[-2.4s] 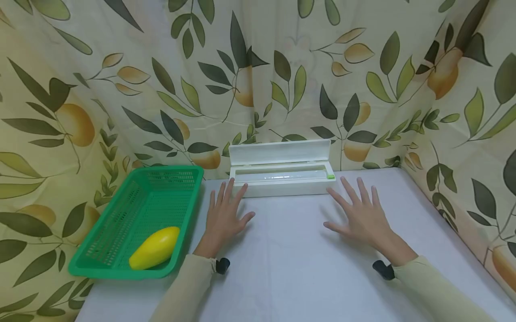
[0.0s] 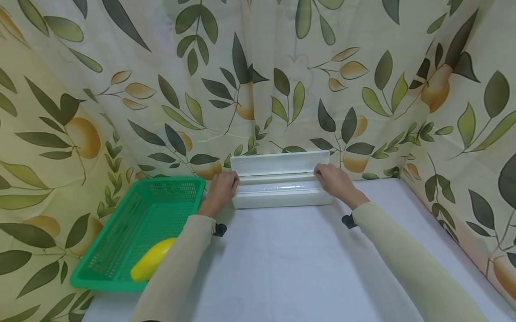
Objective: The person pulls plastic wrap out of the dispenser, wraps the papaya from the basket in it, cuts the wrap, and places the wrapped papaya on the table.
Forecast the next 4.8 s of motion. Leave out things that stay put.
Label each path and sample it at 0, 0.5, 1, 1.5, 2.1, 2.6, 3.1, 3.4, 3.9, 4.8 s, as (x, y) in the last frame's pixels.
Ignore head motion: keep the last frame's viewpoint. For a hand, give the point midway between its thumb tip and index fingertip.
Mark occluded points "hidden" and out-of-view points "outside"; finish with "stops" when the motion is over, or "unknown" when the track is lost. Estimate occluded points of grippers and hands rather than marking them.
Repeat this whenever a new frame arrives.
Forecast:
clear plastic wrap sheet: (279, 184) (279, 179) (279, 176) (278, 173) (279, 171) (278, 169) (278, 168) (278, 168) (278, 173) (280, 192)
left hand: (247, 181) (244, 174) (244, 168) (241, 162) (236, 156) (234, 151) (230, 147) (227, 148) (223, 157) (216, 192)
right hand: (324, 175) (326, 170) (330, 164) (331, 159) (333, 153) (336, 148) (340, 145) (342, 146) (347, 155) (361, 192)

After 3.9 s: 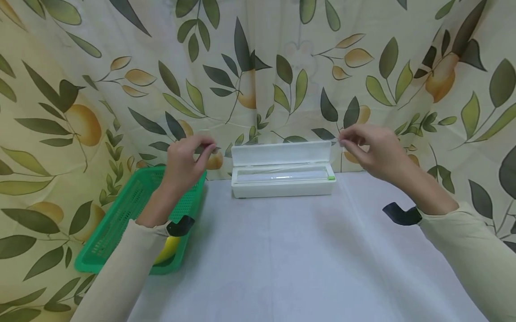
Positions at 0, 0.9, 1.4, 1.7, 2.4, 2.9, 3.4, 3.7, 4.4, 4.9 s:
clear plastic wrap sheet: (280, 161) (282, 179) (284, 202) (286, 217) (285, 231) stops
left hand: (225, 146) (218, 180) (225, 222) (231, 253) (239, 284) (242, 290) (242, 292) (244, 290) (241, 269) (208, 229)
right hand: (349, 144) (363, 180) (366, 226) (361, 254) (351, 281) (344, 281) (341, 277) (342, 272) stops

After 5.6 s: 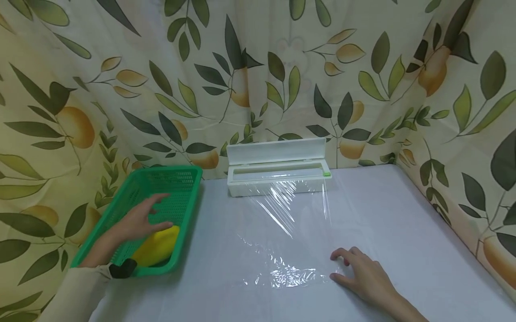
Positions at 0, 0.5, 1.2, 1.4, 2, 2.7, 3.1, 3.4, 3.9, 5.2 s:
yellow papaya: (157, 246) (157, 246) (156, 246) (155, 245) (147, 205) (217, 189) (261, 208) (278, 219) (285, 229) (284, 227)
left hand: (181, 208) (180, 229) (176, 240) (175, 237) (162, 196) (230, 186) (275, 205) (291, 218) (301, 229) (292, 223)

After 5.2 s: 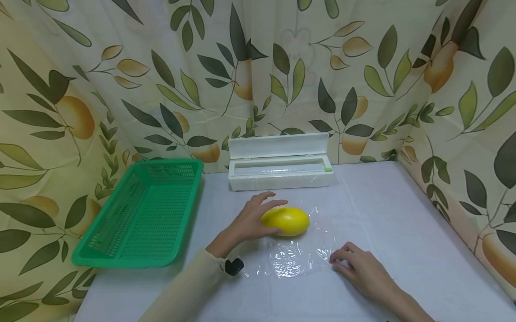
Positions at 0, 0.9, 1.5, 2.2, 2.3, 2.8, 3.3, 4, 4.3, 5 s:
yellow papaya: (285, 222) (283, 221) (283, 221) (283, 221) (283, 221) (283, 217) (283, 213) (283, 210) (284, 211) (283, 216)
clear plastic wrap sheet: (286, 240) (285, 240) (285, 237) (284, 213) (283, 211) (283, 208) stops
left hand: (294, 217) (247, 274) (243, 266) (245, 224) (245, 219) (249, 201) (250, 197) (250, 209) stops
right hand: (341, 265) (344, 261) (345, 258) (345, 231) (344, 226) (339, 210) (334, 204) (332, 209) (332, 210) (336, 209)

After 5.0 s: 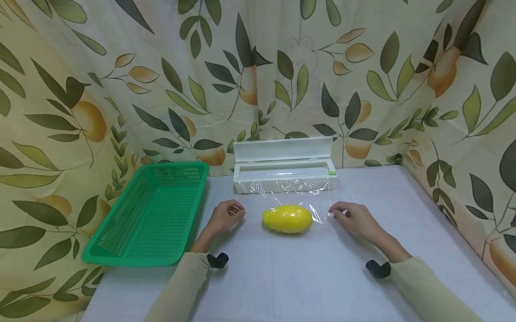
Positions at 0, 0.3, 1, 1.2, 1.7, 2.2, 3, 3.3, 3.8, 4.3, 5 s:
yellow papaya: (287, 218) (287, 218) (287, 218) (287, 218) (288, 218) (288, 214) (287, 207) (287, 206) (287, 205) (287, 200) (287, 194)
clear plastic wrap sheet: (286, 208) (286, 209) (287, 208) (287, 208) (287, 207) (287, 204) (286, 199) (286, 198) (286, 197) (286, 194) (286, 190)
left hand: (253, 211) (255, 210) (263, 201) (276, 212) (290, 222) (289, 215) (292, 204) (292, 204) (293, 204) (289, 200) (289, 192)
right hand: (340, 212) (341, 211) (333, 210) (322, 214) (312, 220) (311, 211) (309, 200) (310, 201) (308, 202) (307, 198) (304, 190)

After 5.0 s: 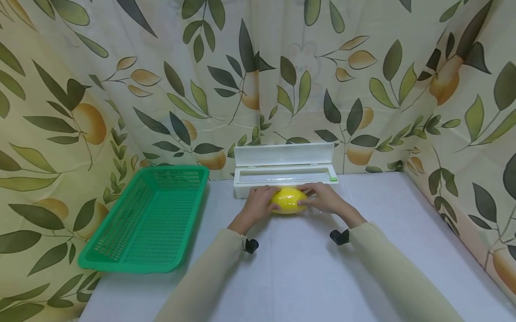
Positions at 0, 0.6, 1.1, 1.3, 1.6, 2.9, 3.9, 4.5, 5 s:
clear plastic wrap sheet: (288, 197) (286, 197) (287, 198) (287, 198) (288, 198) (299, 195) stops
left hand: (290, 198) (290, 197) (290, 199) (290, 201) (291, 200) (321, 182) (344, 178) stops
right hand: (305, 196) (308, 196) (328, 184) (334, 180) (338, 180) stops

